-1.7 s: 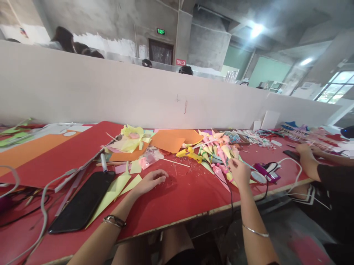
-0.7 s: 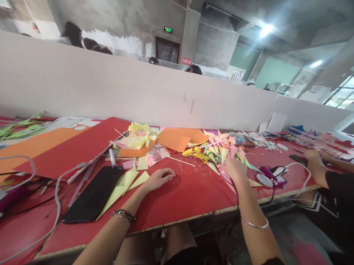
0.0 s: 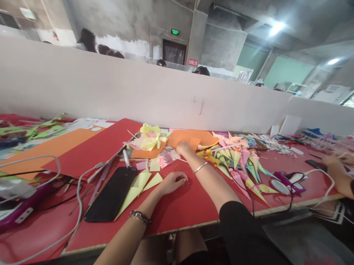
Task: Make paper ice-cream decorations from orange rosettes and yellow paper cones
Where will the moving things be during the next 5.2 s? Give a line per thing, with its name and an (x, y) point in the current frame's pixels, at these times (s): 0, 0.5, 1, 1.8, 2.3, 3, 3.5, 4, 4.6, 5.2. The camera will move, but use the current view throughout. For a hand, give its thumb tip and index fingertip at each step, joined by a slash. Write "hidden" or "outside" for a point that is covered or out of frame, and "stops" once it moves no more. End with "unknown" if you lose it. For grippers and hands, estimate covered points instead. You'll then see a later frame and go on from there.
orange paper sheet: (184, 140) (181, 136) (166, 143) (163, 142) (168, 156) (187, 222) (188, 214) (186, 195) stops
right hand: (175, 152)/(177, 148) (176, 144)/(178, 141) (194, 148)/(188, 143) (193, 162)/(194, 172) (201, 175)/(203, 156) (225, 226)/(201, 211) (207, 216)/(198, 209) (201, 196)/(204, 205) (201, 191)/(205, 201) (201, 191)/(205, 199)

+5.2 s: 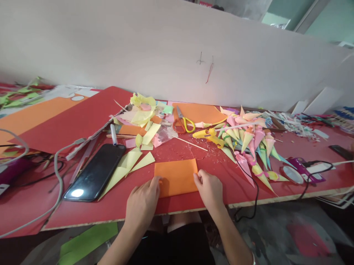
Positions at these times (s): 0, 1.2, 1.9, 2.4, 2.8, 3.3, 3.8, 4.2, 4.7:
orange paper sheet: (176, 177) (175, 177) (177, 176) (177, 178) (177, 177) (178, 188) (177, 198) (172, 186) (173, 208)
left hand: (155, 185)/(159, 181) (160, 199)/(182, 195) (134, 210)/(158, 206) (134, 206)/(156, 202) (139, 207)/(157, 200) (146, 213)/(159, 186) (169, 215)/(177, 200) (172, 203)/(174, 199) (177, 246)/(181, 191)
right hand: (196, 174)/(199, 182) (200, 173)/(197, 172) (169, 207)/(159, 198) (195, 201)/(190, 193) (212, 191)/(207, 187) (187, 209)/(184, 201) (203, 186)/(198, 185) (197, 184)/(198, 175) (166, 247)/(179, 210)

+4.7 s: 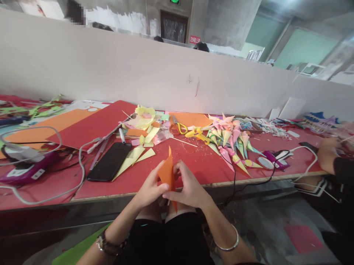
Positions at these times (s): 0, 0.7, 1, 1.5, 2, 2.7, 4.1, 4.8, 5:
orange paper sheet: (168, 173) (174, 171) (177, 170) (179, 168) (179, 170) (180, 170) (178, 163) (176, 164) (175, 166)
left hand: (170, 184)/(174, 168) (167, 168)/(170, 170) (157, 167)/(155, 171) (173, 162)/(174, 155) (175, 160)/(176, 153) (176, 161)/(177, 153) (171, 154)/(174, 148) (172, 179)/(174, 168) (173, 178)/(174, 169)
right hand: (164, 195)/(173, 176) (185, 165)/(182, 166) (196, 153)/(201, 161) (195, 153)/(197, 150) (198, 161)/(196, 155) (201, 164)/(197, 161) (195, 164)/(188, 161) (194, 169)/(190, 170) (189, 172)/(187, 173)

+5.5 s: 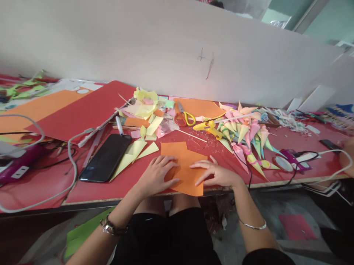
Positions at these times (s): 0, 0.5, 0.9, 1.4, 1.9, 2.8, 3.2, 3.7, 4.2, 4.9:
orange paper sheet: (184, 168) (181, 163) stops
left hand: (180, 180)/(179, 168) (180, 179)/(179, 166) (180, 181)/(179, 166) (179, 181)/(179, 163) (180, 182)/(180, 162) (179, 181)/(180, 163) (179, 181)/(180, 163) (178, 181)/(183, 165) (175, 184)/(184, 165) (174, 185)/(185, 171)
right hand: (200, 186)/(195, 187) (190, 165)/(193, 171) (188, 164)/(190, 169) (188, 162)/(191, 167) (188, 161)/(191, 167) (189, 161)/(192, 165) stops

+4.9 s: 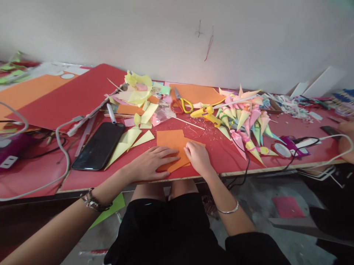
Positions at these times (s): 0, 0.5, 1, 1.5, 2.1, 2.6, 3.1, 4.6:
left hand: (169, 173)/(180, 159) (169, 174)/(181, 160) (169, 174)/(182, 163) (169, 174)/(182, 160) (174, 166)/(181, 157) (173, 169)/(180, 158) (172, 171)/(181, 156) (169, 172)/(181, 155)
right hand: (185, 148)/(187, 152) (185, 148)/(187, 152) (183, 147)/(187, 151) (184, 146)/(187, 150) (183, 147)/(187, 150) (184, 146)/(186, 149) (185, 146)/(186, 150) (203, 162)/(198, 157)

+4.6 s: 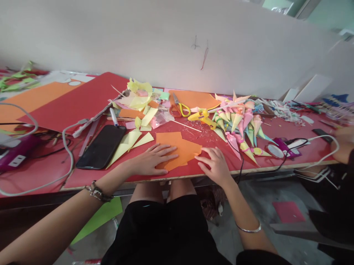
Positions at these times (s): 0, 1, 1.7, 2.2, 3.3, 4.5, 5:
left hand: (167, 171)/(179, 156) (179, 178)/(182, 166) (169, 174)/(174, 170) (170, 168)/(161, 172) (162, 172)/(176, 170) (149, 177)/(164, 175) (147, 177)/(164, 176)
right hand: (200, 162)/(195, 158) (191, 177)/(185, 162) (185, 170)/(178, 166) (182, 165)/(185, 165) (181, 162)/(185, 163) (185, 175)/(181, 167) (189, 164)/(183, 151)

